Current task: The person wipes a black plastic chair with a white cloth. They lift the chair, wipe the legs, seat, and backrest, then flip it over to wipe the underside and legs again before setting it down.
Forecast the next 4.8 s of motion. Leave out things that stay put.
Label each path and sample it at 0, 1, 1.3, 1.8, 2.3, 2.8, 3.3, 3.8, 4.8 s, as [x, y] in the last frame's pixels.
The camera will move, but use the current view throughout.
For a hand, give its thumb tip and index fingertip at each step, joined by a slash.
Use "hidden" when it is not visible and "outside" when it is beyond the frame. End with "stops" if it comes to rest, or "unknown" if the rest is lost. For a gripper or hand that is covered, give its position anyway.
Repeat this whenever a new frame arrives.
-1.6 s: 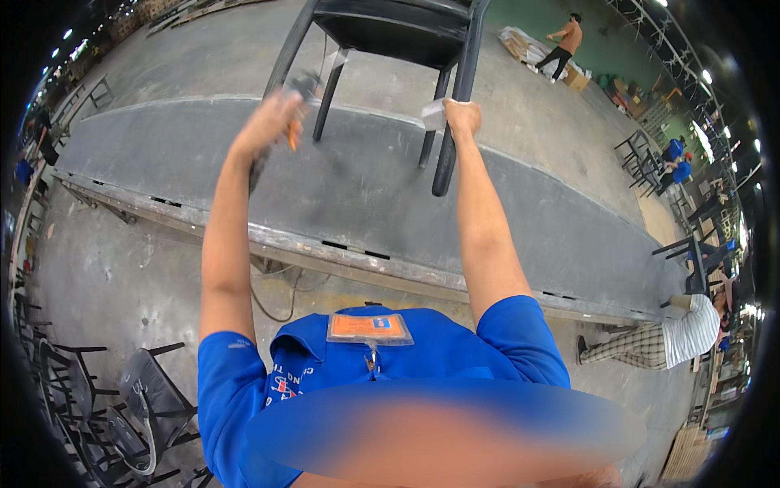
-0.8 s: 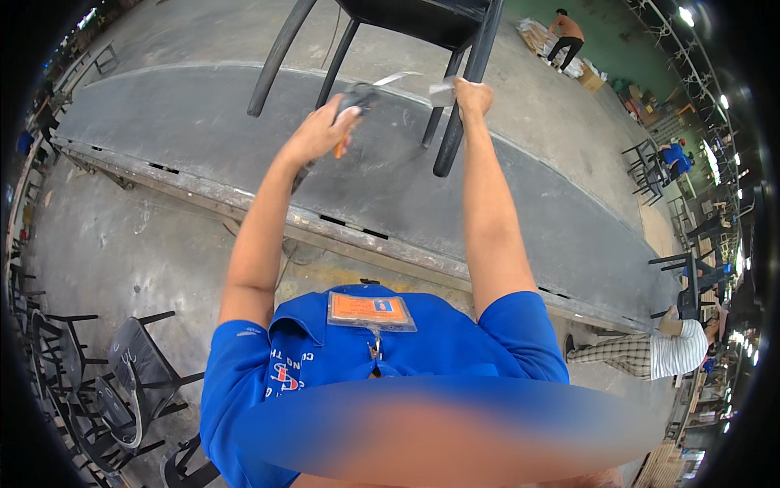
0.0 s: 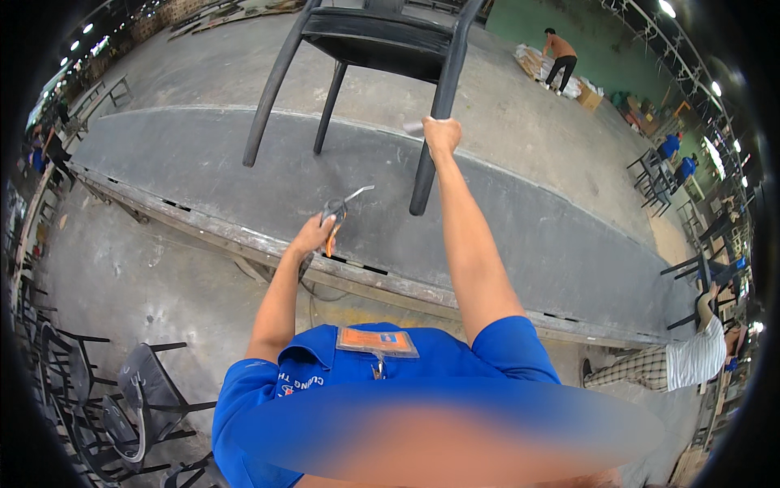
black chair: [380, 39] [386, 57] [356, 75] [330, 64] [404, 89] [458, 88] [448, 81] [441, 93] [475, 96]
air blow gun with orange trigger: [333, 216] [357, 199] [336, 226] [262, 248] [282, 262] [305, 196] [269, 188] [291, 18] [408, 231]
folded white cloth pad: [416, 128] [355, 151] [399, 162] [409, 134] [480, 163] [506, 189] [491, 176] [484, 188] hidden
left hand: [334, 218]/[334, 226] [381, 226]/[346, 211] [349, 256]/[326, 243] [291, 266]/[271, 257] [315, 288]/[291, 271] [328, 217]/[308, 207] [270, 191]/[267, 194] outside/[305, 3] [408, 225]/[403, 229]
right hand: [428, 121]/[436, 126] [363, 151]/[377, 157] [404, 183]/[406, 179] [428, 132]/[421, 134] [495, 161]/[498, 165] [524, 187]/[526, 194] [510, 171]/[514, 177] [501, 182]/[505, 186] [499, 143]/[505, 150]

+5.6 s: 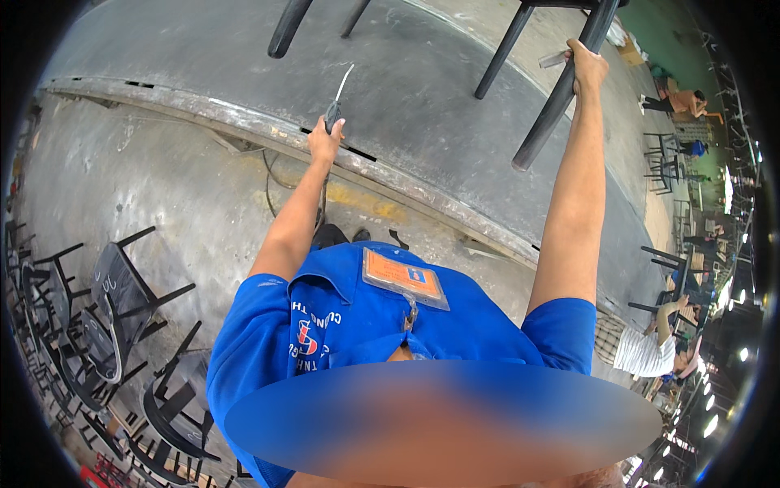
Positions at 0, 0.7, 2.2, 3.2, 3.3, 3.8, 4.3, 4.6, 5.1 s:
black chair: [561, 4] outside outside outside [439, 12] [386, 60] [373, 76] [378, 59] [289, 31]
air blow gun with orange trigger: [333, 116] [346, 135] [338, 137] stops
folded white cloth pad: [555, 60] [554, 59] hidden [564, 117] [566, 103] [551, 123] [531, 133] [528, 136] [533, 154]
left hand: [343, 119]/[329, 120] [354, 147]/[338, 140] [317, 10]/outside unknown
right hand: [568, 40]/[567, 50] [568, 42]/[570, 54] [478, 95]/[490, 95] [571, 104]/[553, 99] [553, 71]/[547, 80] [525, 85]/[531, 90] [499, 102]/[512, 104] [495, 102]/[511, 105] [500, 177]/[594, 204]

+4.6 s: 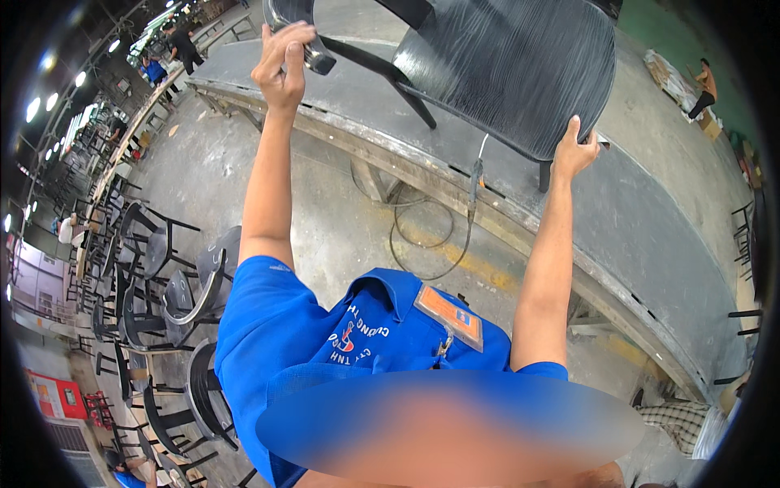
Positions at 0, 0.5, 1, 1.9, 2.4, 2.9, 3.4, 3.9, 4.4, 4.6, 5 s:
black chair: [509, 63] [478, 47] [471, 35] [460, 41] [451, 37] [466, 56] [505, 74] [496, 80] [494, 71] [486, 68] [481, 65]
air blow gun with orange trigger: [478, 172] [478, 172] [478, 172] [478, 172] [478, 172] [478, 172] [478, 172] [466, 174] [327, 166] [333, 142] [399, 92]
folded white cloth pad: [602, 143] [574, 89] [346, 43] [278, 65] [307, 70] [609, 64] [609, 62] [604, 62] [600, 59] [598, 65] [590, 69]
left hand: [294, 39]/[310, 36] outside outside [239, 14]/outside [248, 4]/outside [250, 0]/outside [443, 171]/[431, 166] [473, 182]/[466, 189] [331, 175]/[336, 165] [350, 154]/[342, 143] [396, 91]/[390, 90]
right hand: [576, 118]/[589, 126] [566, 105]/[611, 103] [348, 67]/[335, 42] [292, 72]/[252, 66] [319, 78]/[283, 63] [597, 58]/[611, 64] [595, 55]/[605, 68] [590, 55]/[603, 67] [589, 57]/[600, 66] [587, 62]/[597, 72] [580, 65]/[593, 72]

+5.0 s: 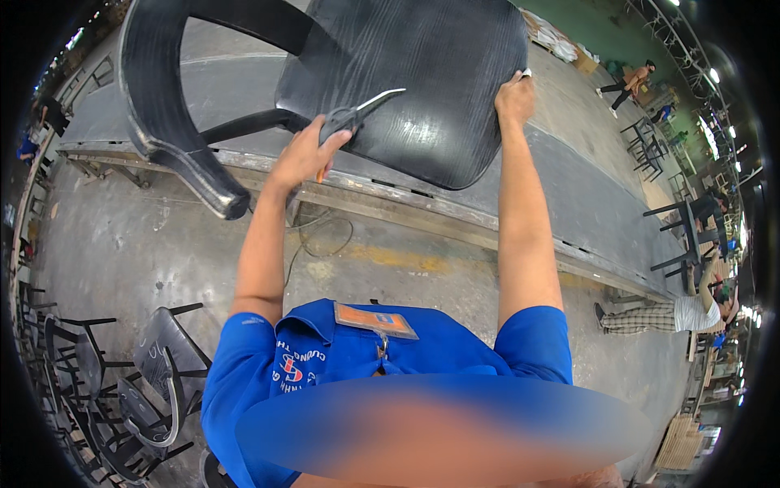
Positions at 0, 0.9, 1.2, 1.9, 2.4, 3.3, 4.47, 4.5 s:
black chair: [408, 76] [411, 105] [407, 96] [390, 84] [393, 68] [387, 59] stops
air blow gun with orange trigger: [340, 124] [458, 50] [453, 44] [308, 144] [264, 136] [366, 211] [389, 181] [389, 181]
folded white cloth pad: [525, 74] [519, 70] [510, 68] [503, 52] [497, 53] [496, 44] [508, 52] [507, 52]
left hand: [346, 127]/[325, 121] [474, 53]/[444, 55] [469, 57]/[444, 54] [319, 148]/[286, 152] [277, 138]/[250, 149] [378, 214]/[363, 214] [318, 146]/[316, 137] [312, 128]/[309, 118]
right hand: [517, 72]/[525, 76] [511, 68]/[512, 75] [500, 70]/[500, 73] [494, 54]/[496, 60] [489, 51]/[495, 59] [488, 41]/[494, 46] [497, 47]/[501, 52] [496, 46]/[500, 52]

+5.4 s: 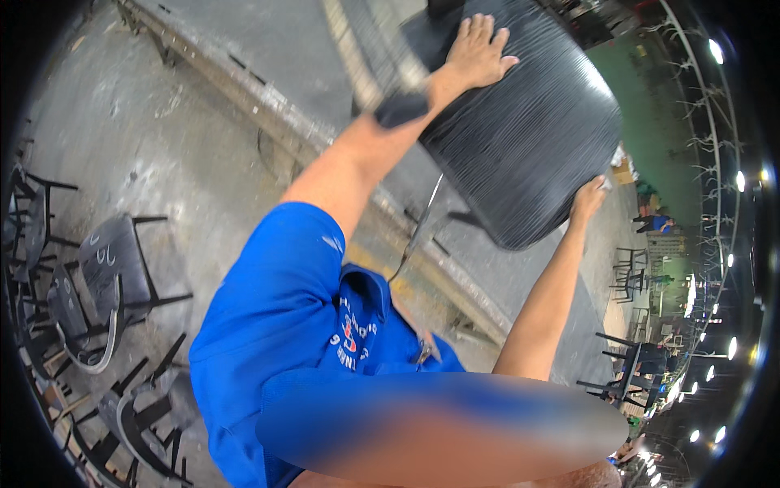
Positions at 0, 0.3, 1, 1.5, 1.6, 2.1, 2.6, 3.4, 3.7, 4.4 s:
black chair: [518, 122] [529, 146] [526, 117] [554, 113] [561, 115] [593, 146] [552, 130] [479, 89] [479, 98] [480, 101]
folded white cloth pad: [604, 184] [609, 168] [609, 155] hidden hidden hidden hidden [589, 160] [586, 168] [587, 173]
small white chalk piece: hidden hidden hidden hidden hidden hidden [262, 151] [383, 84] outside hidden
left hand: [516, 59]/[505, 25] [420, 124]/[425, 98] [316, 262]/[315, 259] [263, 153]/[261, 147] [263, 137]/[259, 130] [263, 125]/[262, 123] [263, 150]/[264, 148] [382, 91]/[384, 78] [449, 1]/outside outside
right hand: [602, 176]/[596, 183] [601, 163]/[595, 175] [587, 149]/[589, 150] [618, 170]/[614, 176] [625, 176]/[620, 183] [636, 213]/[633, 223] [618, 180]/[617, 190] [583, 150]/[579, 156] [582, 159]/[580, 164] [582, 163]/[579, 168]

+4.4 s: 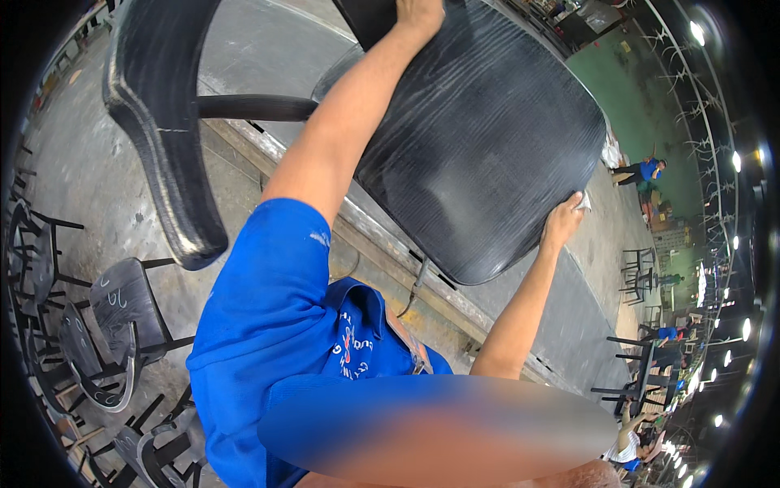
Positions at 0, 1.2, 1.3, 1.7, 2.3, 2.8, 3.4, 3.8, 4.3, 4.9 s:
black chair: [475, 140] [455, 122] [453, 125] [456, 124] [460, 116] [453, 99] [443, 101] [474, 136] [464, 138] [428, 108]
folded white cloth pad: [584, 203] [568, 183] [566, 187] [565, 189] [569, 170] [566, 145] [565, 149] [554, 150] [542, 138] [537, 130]
small white chalk piece: hidden hidden hidden hidden hidden [286, 132] [64, 140] [151, 20] [148, 43] [86, 92]
right hand: [579, 194]/[576, 197] [563, 177]/[560, 176] [559, 180]/[554, 181] [562, 182]/[556, 183] [563, 164]/[562, 165] [560, 138]/[559, 143] [558, 141]/[557, 146] [547, 143]/[545, 150] [535, 132]/[533, 141] [532, 124]/[529, 133]

